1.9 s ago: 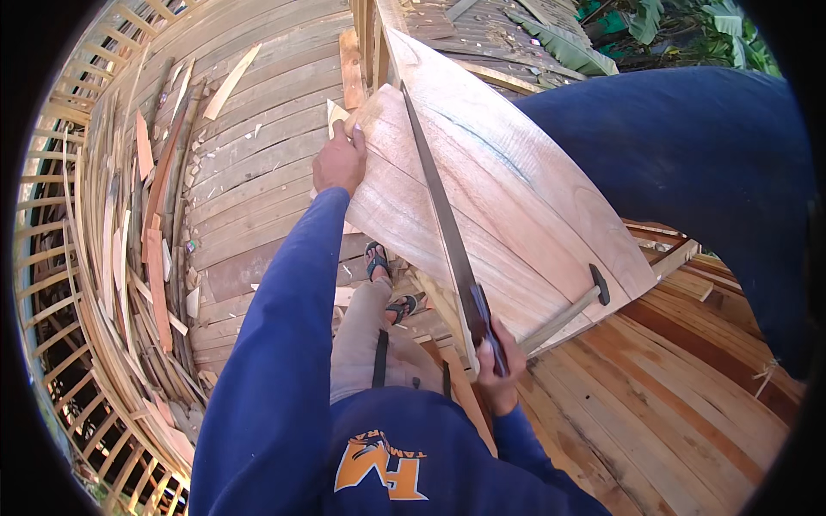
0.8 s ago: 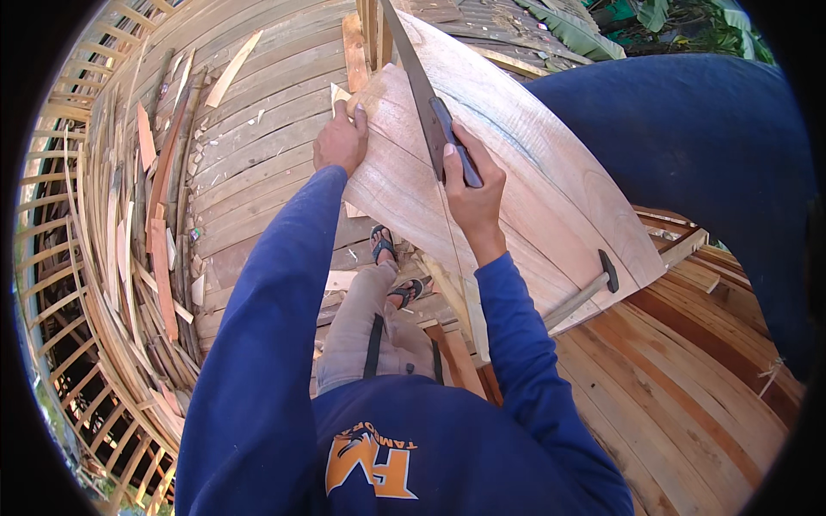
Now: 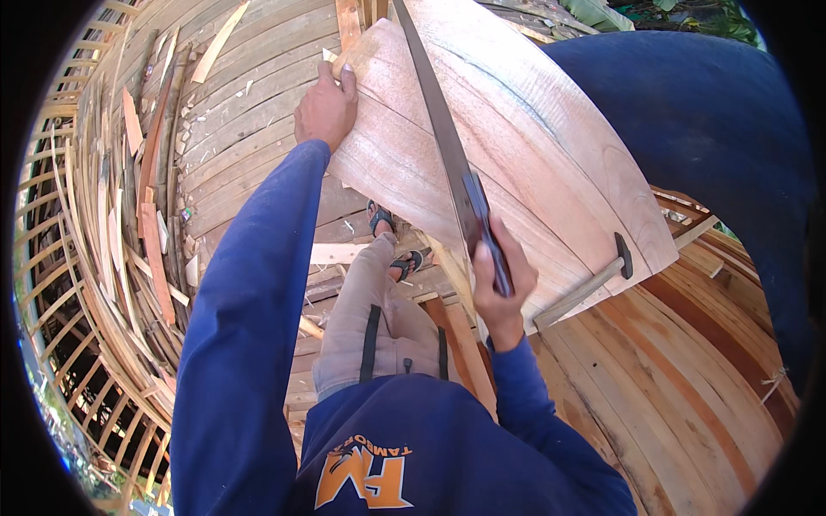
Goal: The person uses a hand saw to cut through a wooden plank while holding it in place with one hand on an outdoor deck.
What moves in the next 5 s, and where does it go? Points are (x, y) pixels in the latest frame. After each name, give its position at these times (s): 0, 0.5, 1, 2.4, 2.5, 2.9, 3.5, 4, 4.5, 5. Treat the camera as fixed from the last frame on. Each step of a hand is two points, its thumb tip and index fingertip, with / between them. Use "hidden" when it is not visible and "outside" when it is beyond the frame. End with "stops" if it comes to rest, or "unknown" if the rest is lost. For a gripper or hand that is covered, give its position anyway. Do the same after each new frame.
hand saw with dark handle: (441, 126) (435, 61) (435, 75) (424, 32) (436, 78) (467, 156) (449, 169) (435, 110) (438, 150) (417, 27)
right hand: (484, 245)/(496, 211) (468, 133)/(480, 100) (463, 169)/(471, 135) (455, 83)/(463, 60) (475, 170)/(488, 133) (505, 298)/(517, 268) (486, 315)/(495, 285) (465, 257)/(477, 224) (474, 306)/(482, 278) (440, 166)/(456, 126)

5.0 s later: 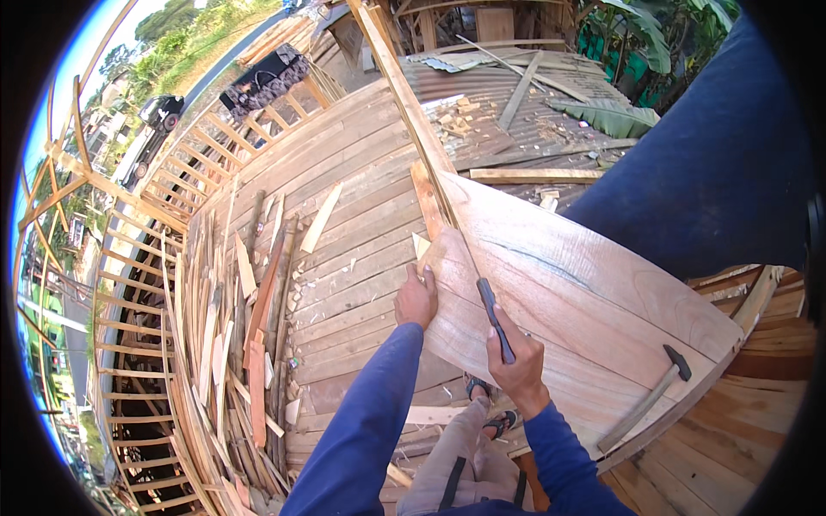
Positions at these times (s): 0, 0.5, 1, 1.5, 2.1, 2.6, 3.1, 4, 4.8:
hand saw with dark handle: (462, 239) (492, 301) (501, 303) (464, 232) (469, 246) (490, 290) (503, 307) (490, 295) (523, 337)
right hand: (493, 333)/(500, 303) (536, 413)/(540, 386) (540, 417)/(546, 395) (495, 285)/(499, 264) (501, 290)/(505, 270) (522, 358)/(525, 332) (540, 378)/(544, 358) (518, 333)/(521, 311) (554, 427)/(563, 404)

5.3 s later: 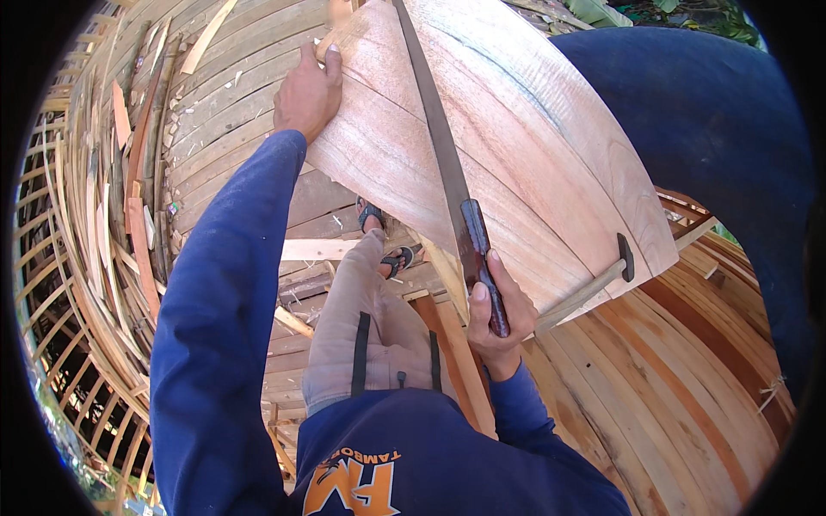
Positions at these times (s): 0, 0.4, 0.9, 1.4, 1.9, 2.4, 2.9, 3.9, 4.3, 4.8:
hand saw with dark handle: (443, 142) (436, 116) (448, 162) (431, 95) (419, 74) (442, 112) (458, 198) (439, 131) (450, 145) (461, 208)
right hand: (479, 286)/(493, 250) (478, 244)/(488, 213) (491, 313)/(502, 284) (473, 194)/(483, 161) (455, 128)/(466, 98) (485, 219)/(492, 186) (492, 347)/(501, 320) (473, 176)/(479, 143) (486, 244)/(496, 213) (497, 363)/(503, 342)

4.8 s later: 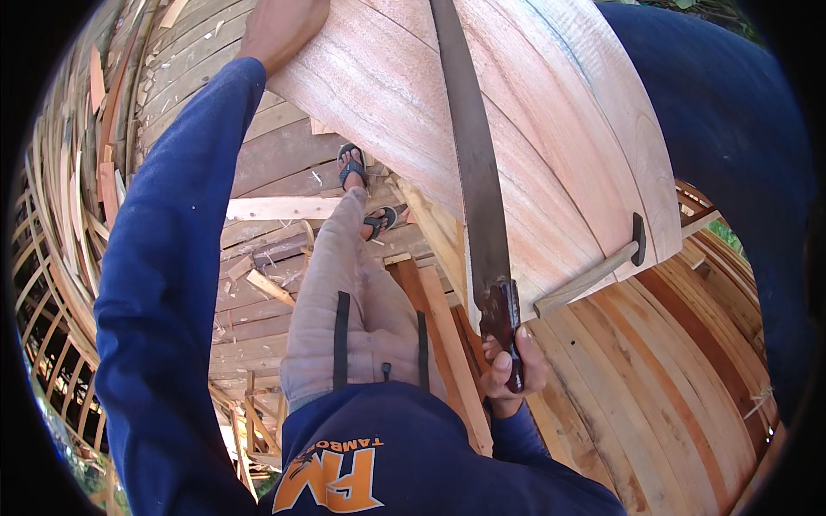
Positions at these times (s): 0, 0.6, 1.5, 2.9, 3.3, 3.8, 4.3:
hand saw with dark handle: (476, 161) (474, 152) outside outside (474, 122) (460, 116) (468, 101)
right hand: (503, 354)/(514, 329) (501, 351)/(510, 325) outside outside (503, 332)/(521, 303) (492, 317)/(507, 283) (495, 306)/(512, 266)

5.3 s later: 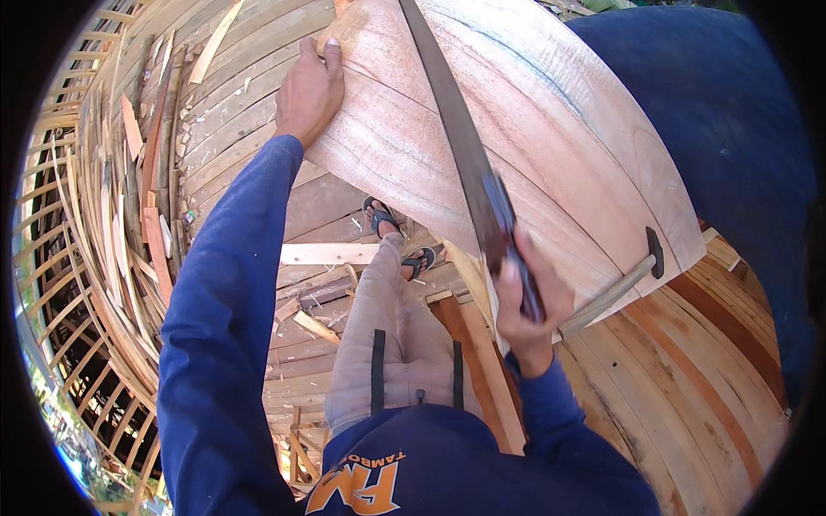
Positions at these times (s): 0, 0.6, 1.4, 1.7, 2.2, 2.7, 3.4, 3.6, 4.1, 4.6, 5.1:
hand saw with dark handle: (460, 129) (467, 167) (431, 20) (467, 151) (436, 50) outside (454, 111) (463, 111) outside (453, 122) (458, 175)
left hand: (337, 43)/(316, 52) (331, 44)/(309, 51) (343, 32)/(323, 45) (333, 35)/(316, 43) (336, 31)/(316, 43) (348, 40)/(329, 52) (333, 40)/(313, 49) (329, 27)/(307, 32) (337, 32)/(316, 40) (333, 44)/(312, 52) (324, 41)/(304, 46)
right hand: (507, 260)/(518, 225) (516, 331)/(527, 298) (480, 91)/(491, 62) (511, 299)/(526, 265) (491, 177)/(504, 131) (440, 28)/(453, 2) (512, 273)/(526, 233) (504, 273)/(524, 230) (459, 60)/(467, 35) (511, 269)/(516, 236) (510, 362)/(521, 329)

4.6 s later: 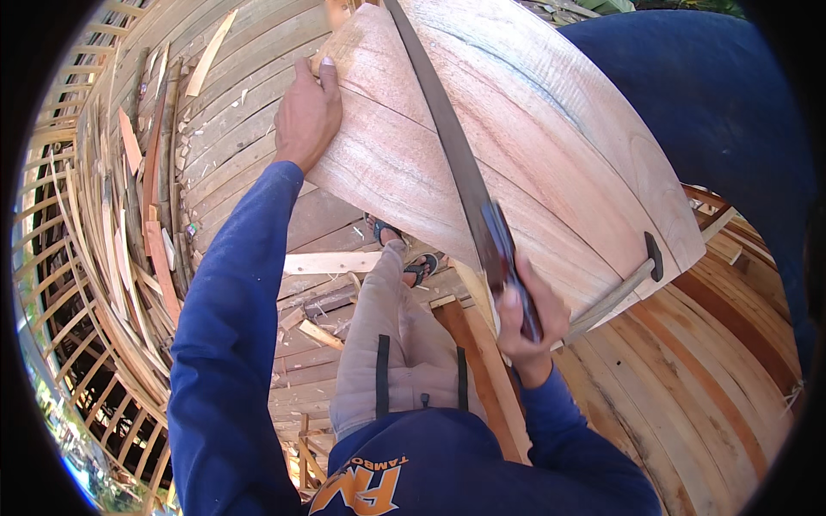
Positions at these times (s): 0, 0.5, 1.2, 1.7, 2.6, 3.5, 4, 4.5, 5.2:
hand saw with dark handle: (453, 139) (459, 190) (445, 193) (460, 127) (443, 133) (429, 85) (431, 68) (458, 151) (457, 159)
right hand: (512, 283)/(517, 251) (514, 371)/(524, 339) (515, 378)/(521, 354) (492, 284)/(511, 242) (494, 302)/(510, 265) (481, 259)/(492, 214) (469, 228)/(489, 180) (498, 322)/(519, 286) (510, 325)/(524, 294)

